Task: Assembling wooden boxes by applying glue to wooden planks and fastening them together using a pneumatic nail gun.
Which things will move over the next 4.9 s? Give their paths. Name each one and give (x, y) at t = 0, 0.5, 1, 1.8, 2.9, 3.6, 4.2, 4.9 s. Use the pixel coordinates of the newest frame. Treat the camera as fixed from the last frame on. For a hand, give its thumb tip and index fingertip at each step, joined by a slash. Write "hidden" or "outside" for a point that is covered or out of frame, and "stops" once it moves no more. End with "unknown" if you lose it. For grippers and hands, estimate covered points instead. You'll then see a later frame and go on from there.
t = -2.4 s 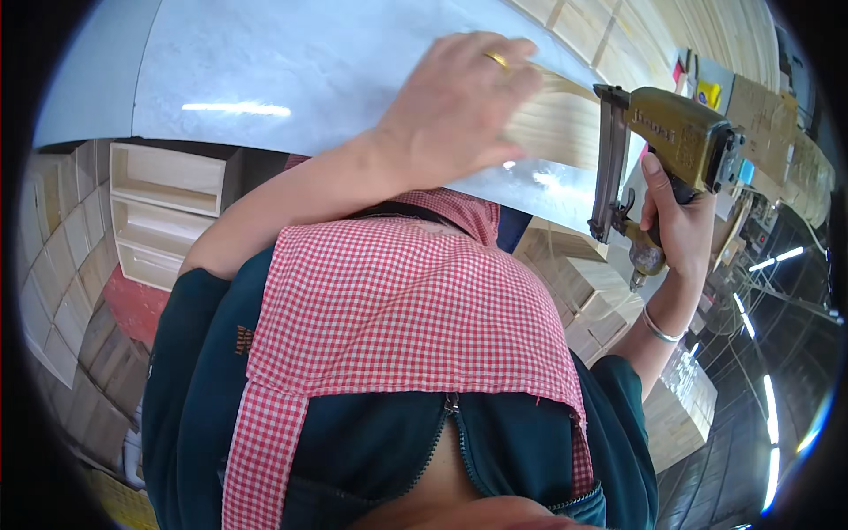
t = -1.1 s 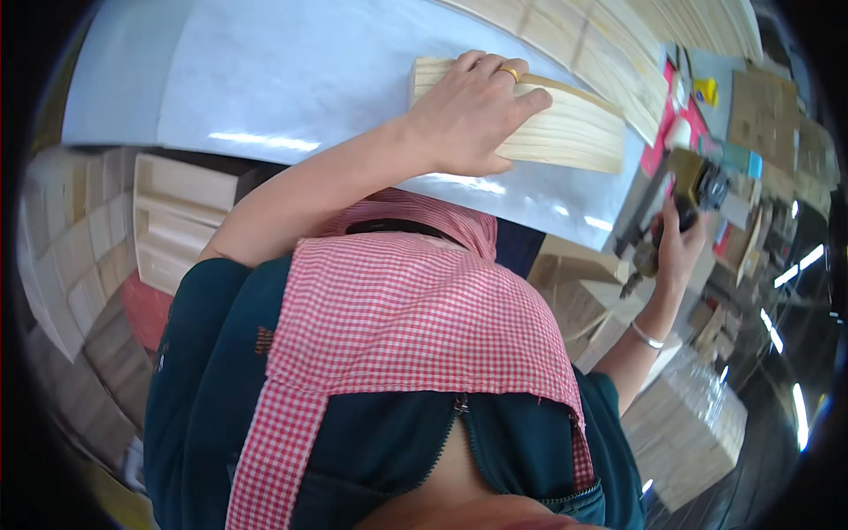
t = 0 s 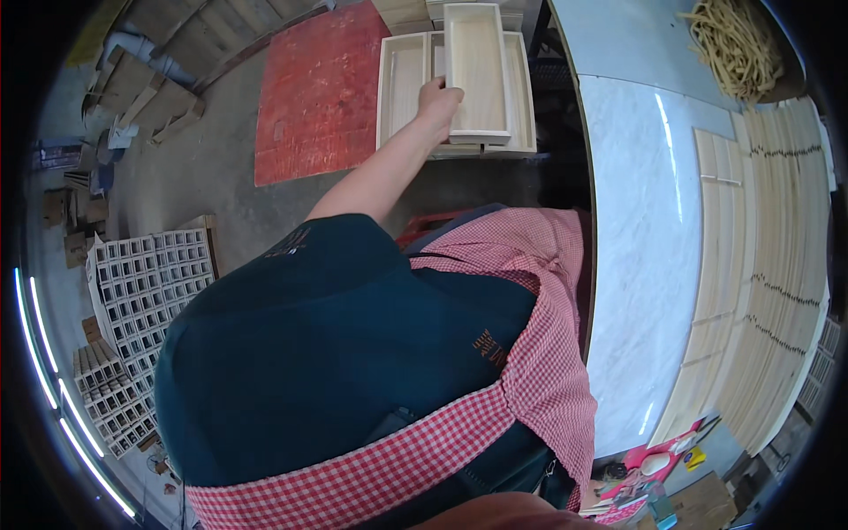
wooden box with bottom: (476, 73) (505, 98) (506, 80) stops
folding wooden box frame: (709, 285) (709, 285) (709, 285) (695, 284) (649, 327) (652, 333) (659, 341) (678, 365)
left hand: (454, 99)/(457, 83) (481, 108)/(481, 97) (469, 81)/(449, 64) (689, 129)/(699, 135) (659, 278)/(678, 261) (618, 279)/(675, 253) (629, 304)/(667, 264) (652, 344)/(673, 306)
right hand: (611, 477)/(603, 487) (632, 466)/(626, 471) (650, 415)/(663, 417) (651, 423)/(667, 419) (631, 330)/(638, 347) (622, 294)/(642, 277) (587, 469)/(589, 484) (589, 461)/(590, 462)

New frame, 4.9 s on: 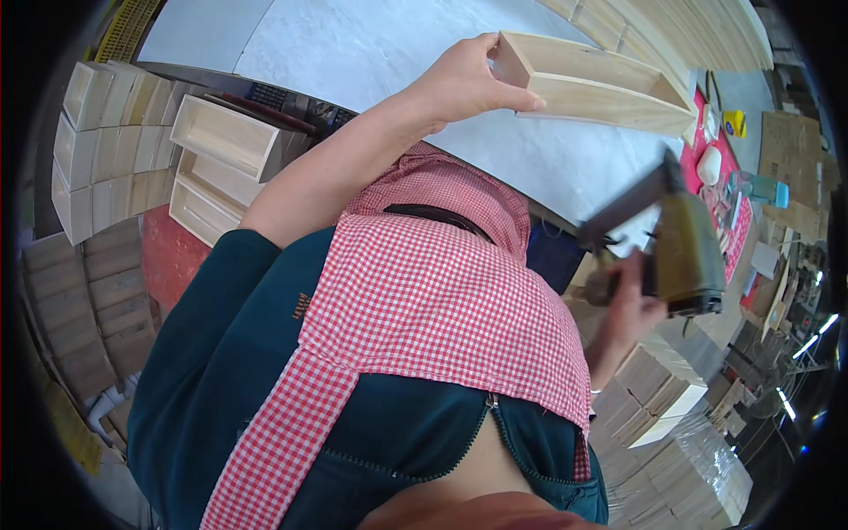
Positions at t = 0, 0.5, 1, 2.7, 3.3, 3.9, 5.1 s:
pneumatic nail gun: (673, 249) (596, 209) (598, 208) (685, 240) (681, 235) hidden (680, 235)
folding wooden box frame: (596, 86) (595, 91) (594, 94) (568, 77) (525, 72) (515, 82) (564, 54)
white glue bottle with red nozzle: (709, 166) (709, 166) (709, 166) (709, 166) (709, 166) (710, 167) (731, 196)
left hand: (531, 109)/(514, 59) (523, 119)/(505, 69) (526, 121)/(505, 70) (497, 52)/(485, 46) (418, 61)/(433, 18) (501, 95)/(516, 72) (538, 54)/(532, 35)
right hand: (635, 253)/(638, 251) (551, 215)/(569, 208) (549, 217)/(568, 208) (660, 248)/(676, 240) (680, 244)/(692, 248) (699, 158)/(711, 179) (741, 217)/(732, 199)

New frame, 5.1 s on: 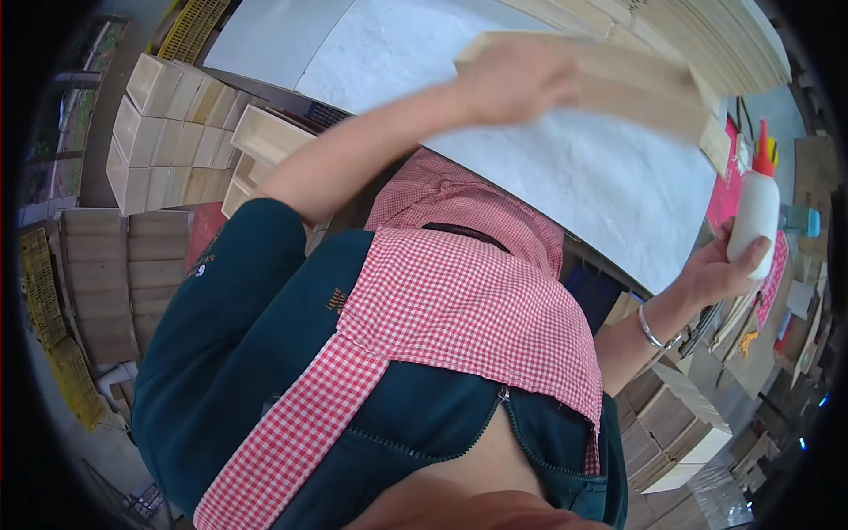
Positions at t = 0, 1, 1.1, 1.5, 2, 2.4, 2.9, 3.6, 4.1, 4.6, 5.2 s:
folding wooden box frame: (596, 86) (566, 129) stops
white glue bottle with red nozzle: (755, 216) (556, 126) (556, 123) (568, 97) (600, 104) (653, 157) (692, 209) (683, 256) (573, 178) (573, 173) (647, 245)
left hand: (563, 84)/(559, 66) (552, 201)/(569, 182) (553, 202)/(569, 182) (555, 204)/(580, 175) (557, 203)/(581, 171) (554, 207)/(583, 172) (549, 205)/(577, 169) (551, 204)/(579, 167) (539, 209)/(557, 194) (548, 211)/(558, 193) (552, 207)/(562, 182)
right hand: (766, 236)/(759, 221) (553, 144)/(588, 103) (553, 142)/(588, 101) (562, 113)/(597, 79) (592, 119)/(631, 93) (644, 166)/(684, 153) (682, 211)/(717, 210) (675, 260)/(711, 256) (568, 193)/(613, 173) (565, 182)/(607, 164) (641, 249)/(676, 249)

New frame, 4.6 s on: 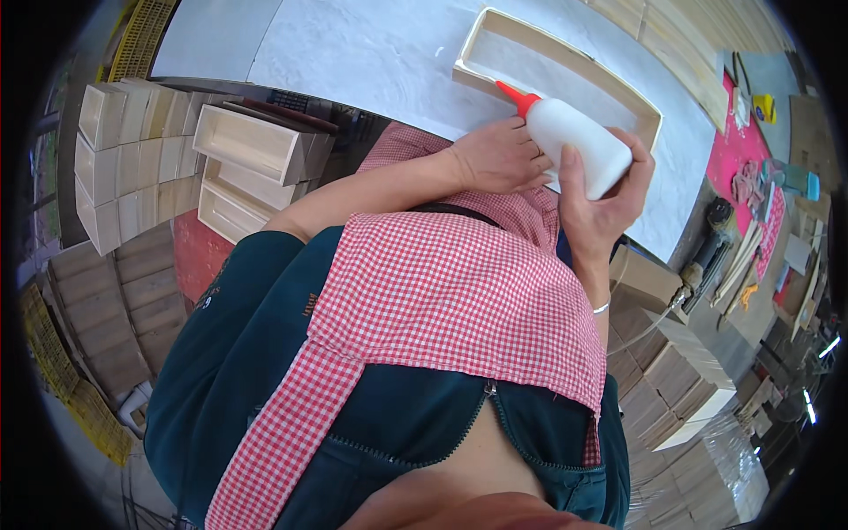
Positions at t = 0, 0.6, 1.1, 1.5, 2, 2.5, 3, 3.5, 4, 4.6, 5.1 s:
folding wooden box frame: (563, 82) (563, 82) (563, 82) (563, 82) (563, 82) (563, 82) (563, 82) (563, 82) (563, 82) (540, 101) (538, 110)
white glue bottle with red nozzle: (574, 143) (653, 216) (676, 241) (724, 193) (737, 135) (740, 147) stops
thin wooden bottom panel: (712, 403) (712, 403) (712, 403) (712, 403) (712, 403) (707, 406) (720, 440) (593, 100) (555, 69) (587, 82) (554, 79)
left hand: (542, 177)/(552, 156) (547, 173)/(556, 145) (546, 172)/(555, 144) (532, 173)/(544, 145) (516, 170)/(532, 146) (520, 154)/(521, 144) (530, 163)/(536, 151) (514, 66)/(525, 64) (438, 66)/(431, 45) (460, 80)/(453, 60) (459, 79)/(450, 61)
right hand: (564, 151)/(610, 132) (646, 219)/(682, 220) (672, 242)/(700, 249) (715, 196)/(727, 213) (730, 133)/(736, 154) (723, 405)/(709, 422) (711, 429)/(698, 439) (617, 193)/(647, 120) (630, 143)/(640, 74) (654, 163)/(662, 93) (621, 150)/(629, 83)

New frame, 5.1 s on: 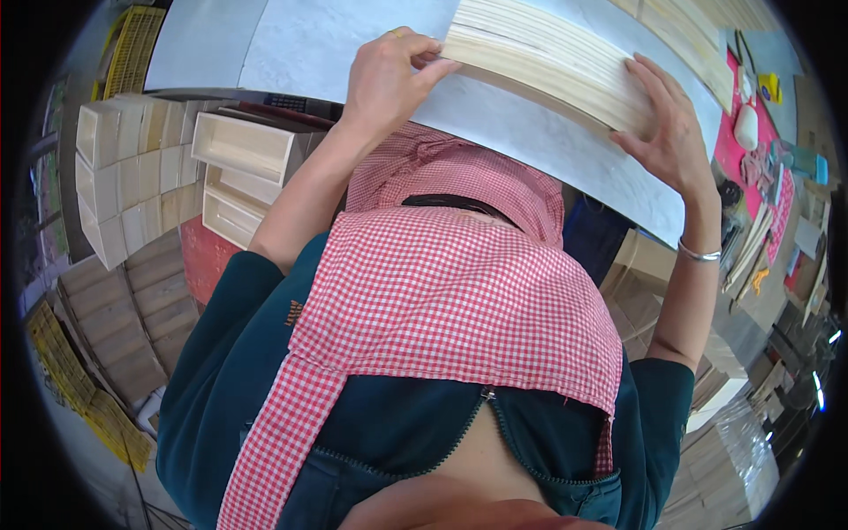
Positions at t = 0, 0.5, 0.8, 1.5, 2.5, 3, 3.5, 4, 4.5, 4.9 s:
pneumatic nail gun: (727, 199) (727, 199) (727, 199) (727, 199) (727, 199) (727, 199) (722, 214) (727, 229) (702, 225) (716, 205)
folding wooden box frame: (537, 95) (536, 97) (532, 97) (552, 106) (565, 94) (562, 95) (545, 99) stops
left hand: (452, 68)/(441, 50) (447, 66)/(439, 50) (447, 65)/(437, 49) (427, 61)/(417, 49) (600, 138)/(612, 107) (602, 134)/(611, 105) (627, 140)/(634, 105) (631, 142)/(632, 110) (632, 145)/(631, 117) (633, 137)/(638, 109)
right hand: (625, 133)/(629, 63) (620, 121)/(621, 58) (631, 89)/(660, 71) (642, 160)/(644, 158) (651, 106)/(652, 103) (655, 114)/(660, 109) (704, 227)/(718, 233) (710, 241)/(710, 256) (676, 238)/(680, 249) (690, 212)/(692, 236)

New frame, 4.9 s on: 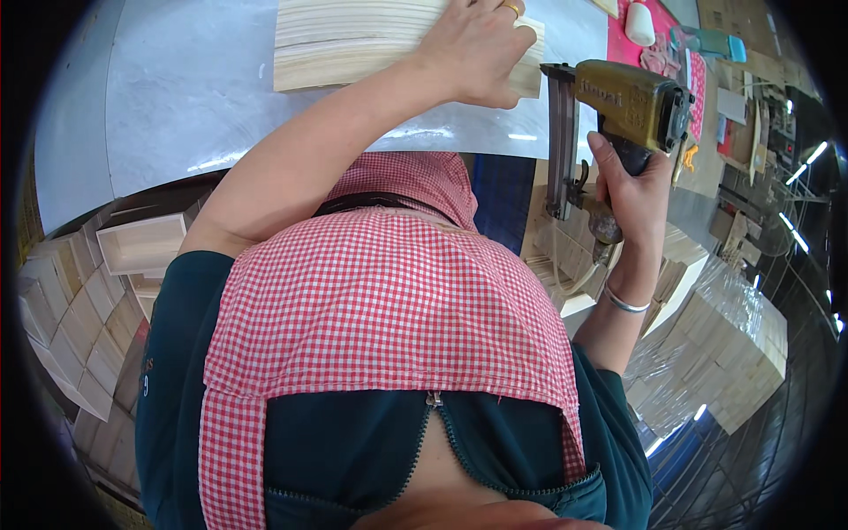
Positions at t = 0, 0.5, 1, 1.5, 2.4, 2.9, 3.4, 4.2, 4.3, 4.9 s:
pneumatic nail gun: (620, 122) (622, 110) (626, 71) (638, 81) (599, 131) (545, 120) (508, 120) (501, 68) (501, 67) (514, 12)
folding wooden box frame: (398, 77) (398, 77) (398, 77) (423, 79) (465, 79) (440, 65) (436, 57) (383, 60) (382, 60) (400, 56)
thin wooden bottom panel: (401, 37) (401, 37) (401, 37) (427, 46) (461, 42) (455, 34) (444, 34) (413, 10) (412, 10) (408, 35)
left hand: (508, 78)/(507, 47) (511, 84)/(511, 48) (505, 79)/(511, 45) (410, 72)/(414, 24) (411, 83)/(398, 34) (386, 94)/(391, 35) (389, 91)/(397, 33) (398, 83)/outside (398, 83)/outside (393, 32)/outside
right hand: (591, 141)/(600, 162) (600, 128)/(608, 144) (607, 81)/(616, 99) (617, 98)/(625, 118) (572, 153)/(581, 168) (513, 155)/(530, 147) (467, 155)/(488, 149) (463, 114)/(486, 94) (464, 114)/(486, 94) (484, 58)/(509, 42)

